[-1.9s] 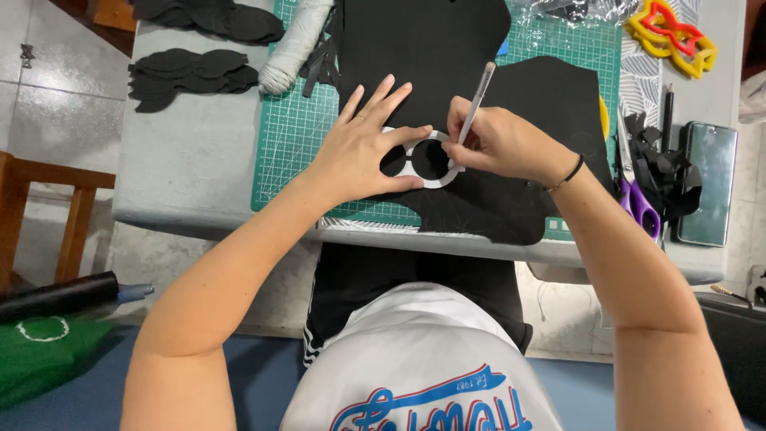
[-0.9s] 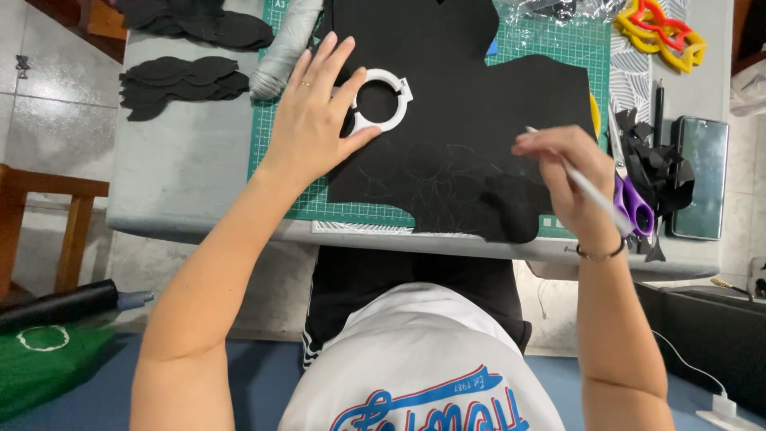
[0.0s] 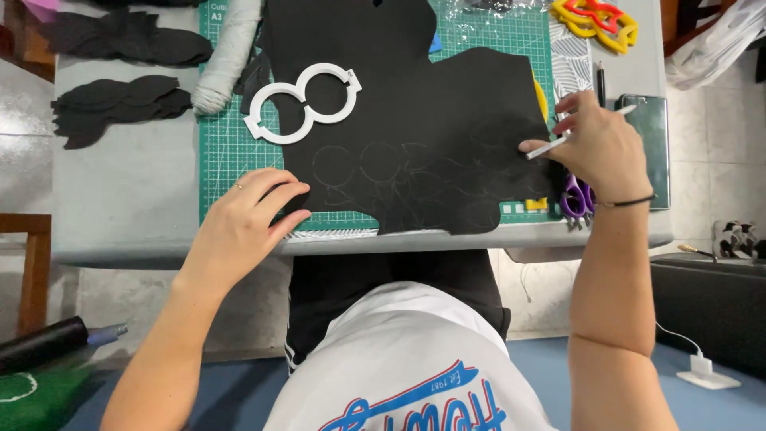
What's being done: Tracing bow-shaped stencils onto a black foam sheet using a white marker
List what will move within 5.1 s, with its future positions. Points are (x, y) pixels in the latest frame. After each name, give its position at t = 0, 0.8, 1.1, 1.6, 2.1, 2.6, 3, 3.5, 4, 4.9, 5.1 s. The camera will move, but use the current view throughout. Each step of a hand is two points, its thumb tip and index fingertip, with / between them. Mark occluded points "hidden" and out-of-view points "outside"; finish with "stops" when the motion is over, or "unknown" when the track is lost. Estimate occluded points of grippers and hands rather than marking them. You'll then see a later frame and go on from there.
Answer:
white marker pencil: (577, 133) (599, 68) (535, 158) (484, 183) (472, 186) (475, 187) (483, 186) (475, 193) (477, 192) (512, 155) (512, 155)
large black foam sheet: (389, 105) (421, 102) (418, 105) stops
left hand: (304, 210)/(302, 189) (387, 255)/(381, 228) (385, 253)/(385, 217) (381, 245)/(382, 212) stops
right hand: (522, 146)/(565, 115) (560, 42)/(581, 44) (494, 146)/(499, 143) (434, 167)/(451, 176) (423, 167)/(440, 178) (427, 164)/(444, 175) (436, 162)/(451, 174) (429, 170)/(443, 182) (433, 168)/(446, 181) (465, 137)/(479, 147) (470, 135)/(481, 147)

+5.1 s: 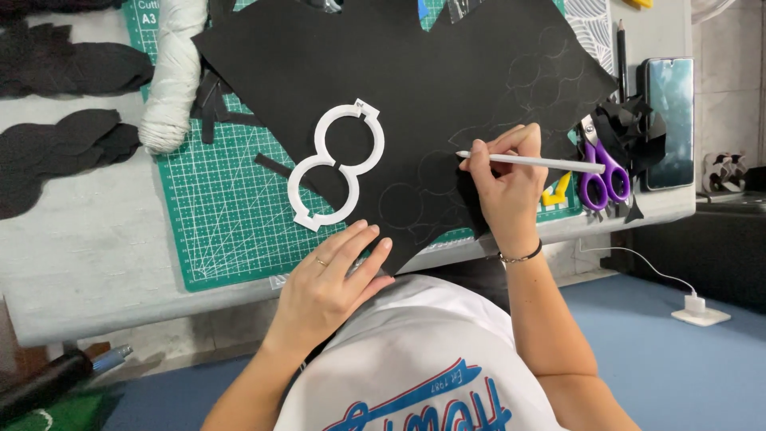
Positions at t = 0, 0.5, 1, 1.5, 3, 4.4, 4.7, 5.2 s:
white marker pencil: (531, 162) (551, 155) (536, 167) (561, 164) (455, 222) (544, 209) (634, 216) (554, 237)
large black foam sheet: (412, 104) (412, 104) (412, 104) (412, 104) (412, 104) (420, 106) (414, 101) (369, 125)
left hand: (393, 275)/(391, 243) (393, 276)/(391, 244) (394, 276)/(392, 244) (395, 278)/(390, 246) (390, 280)/(379, 249) (398, 278)/(381, 244) (362, 249)/(372, 263) (268, 253)/(282, 251)
right hand: (480, 140)/(493, 153) (495, 138)/(511, 149) (485, 145)/(501, 158) (505, 141)/(520, 153) (397, 208)/(418, 220) (509, 182)/(524, 190) (624, 168)/(617, 154) (501, 245)/(511, 213)

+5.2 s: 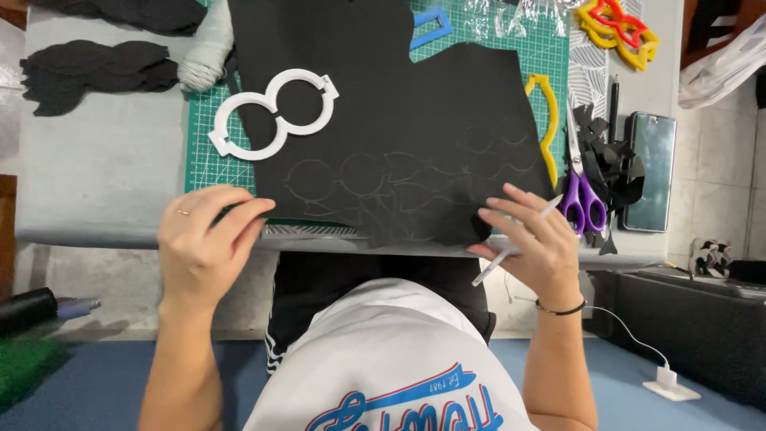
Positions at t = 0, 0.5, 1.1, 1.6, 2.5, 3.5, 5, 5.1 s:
white marker pencil: (517, 242) (516, 254) (563, 174) (575, 164) (543, 159) (537, 157) stops
white double-ring stencil: (275, 114) (275, 114) (263, 117) (274, 113) (487, 128) stops
large black foam sheet: (371, 117) (349, 129) stops
long yellow bow stencil: (545, 138) (545, 138) (550, 113) (554, 107) (547, 103) stops
left hand: (255, 203)/(267, 203) (201, 178)/(187, 141) (242, 170)/(223, 95) (254, 153)/(204, 70) (457, 165)/(464, 92) (457, 169)/(458, 105) (454, 169)/(451, 110) (452, 167)/(451, 107)
right hand: (469, 243)/(482, 214) (490, 250)/(477, 216) (539, 155)/(548, 130) (543, 144)/(552, 124) (501, 169)/(518, 111) (495, 170)/(519, 106) stops

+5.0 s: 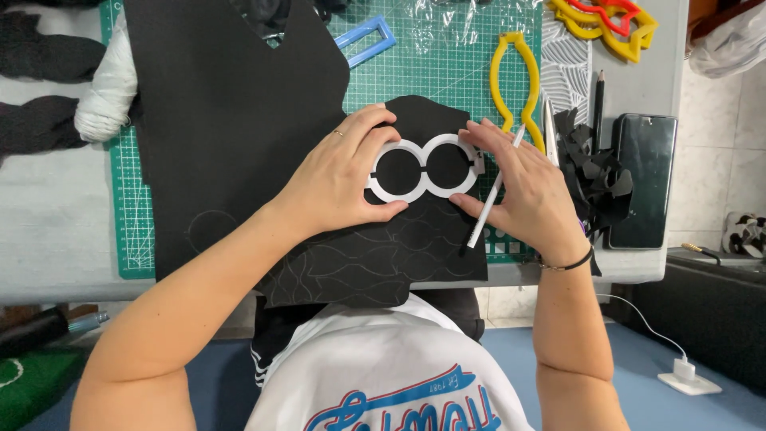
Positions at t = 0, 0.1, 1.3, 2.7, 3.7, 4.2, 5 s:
white marker pencil: (496, 188) (495, 187) (522, 158) (466, 166) (432, 162) (443, 169) (482, 166)
right hand: (448, 198)/(467, 125) (450, 197)/(469, 127) (446, 159)/(476, 150) (422, 151)/(438, 160) (376, 162)/(401, 165) (401, 146)/(420, 162) (431, 149)/(447, 162)

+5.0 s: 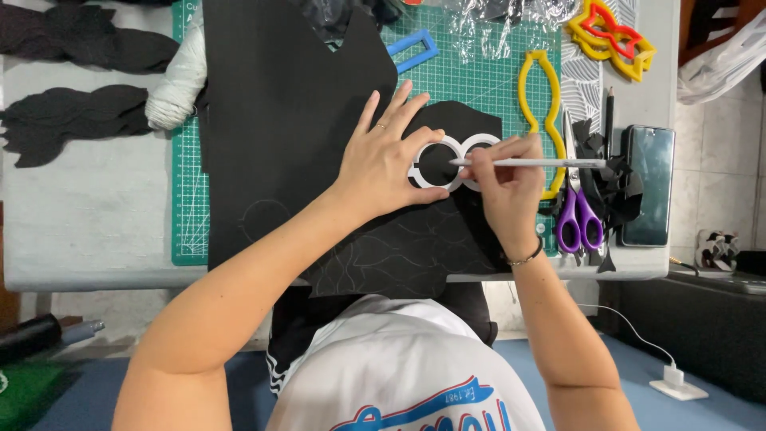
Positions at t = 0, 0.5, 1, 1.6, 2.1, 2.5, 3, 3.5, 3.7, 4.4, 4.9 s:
white marker pencil: (527, 163) (486, 161) (488, 135) (500, 113) (502, 115) (496, 127) (478, 145) (560, 121) (561, 127) (533, 145) (545, 171)
right hand: (479, 147)/(493, 159) (438, 156)/(449, 166) (454, 161)/(469, 160) (459, 141)/(473, 143) (463, 138)/(478, 139) (459, 152)/(474, 150) (431, 158)/(447, 157) (516, 110)/(523, 113) (508, 131)/(528, 128) (487, 142)/(507, 145) (511, 149)/(525, 161)

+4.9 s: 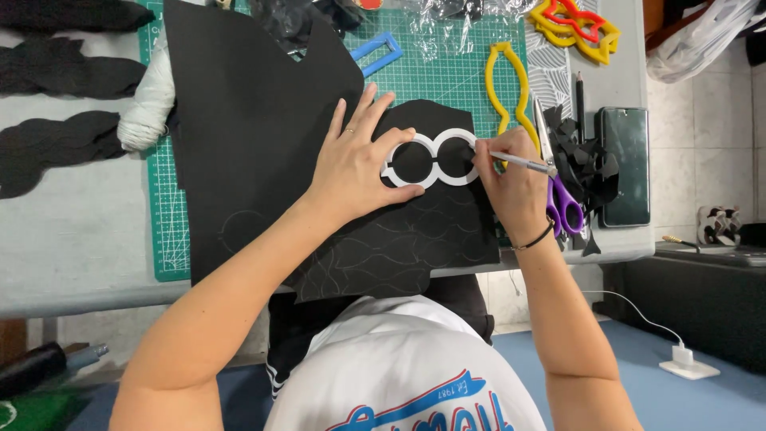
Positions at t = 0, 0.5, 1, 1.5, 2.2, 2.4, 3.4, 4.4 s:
white marker pencil: (515, 159) (527, 163) (498, 141) (517, 164) (501, 161) (576, 157) (504, 153) (519, 129)
left hand: (424, 194)/(411, 135) (422, 194)/(412, 135) (422, 194)/(410, 136) (420, 194)/(413, 134) (457, 188)/(457, 130) (452, 182)/(457, 132) stops
right hand: (481, 140)/(494, 151) (490, 145)/(505, 155) (457, 132)/(474, 139) (482, 149)/(483, 122) (460, 179)/(470, 136) (551, 132)/(527, 123) (460, 156)/(471, 162) (479, 145)/(498, 143)

